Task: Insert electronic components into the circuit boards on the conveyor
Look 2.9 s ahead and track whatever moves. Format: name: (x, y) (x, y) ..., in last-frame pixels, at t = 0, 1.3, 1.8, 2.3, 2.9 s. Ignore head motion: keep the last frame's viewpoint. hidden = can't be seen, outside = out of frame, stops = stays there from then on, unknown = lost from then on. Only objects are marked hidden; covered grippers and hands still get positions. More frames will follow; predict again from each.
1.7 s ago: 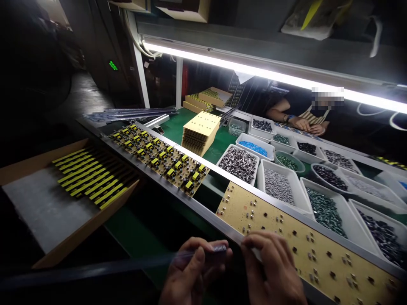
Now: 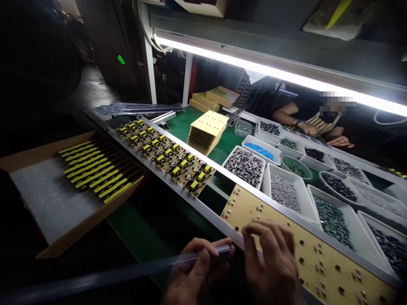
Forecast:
long clear plastic chip tube: (124, 273) hidden hidden (123, 273) (128, 253)

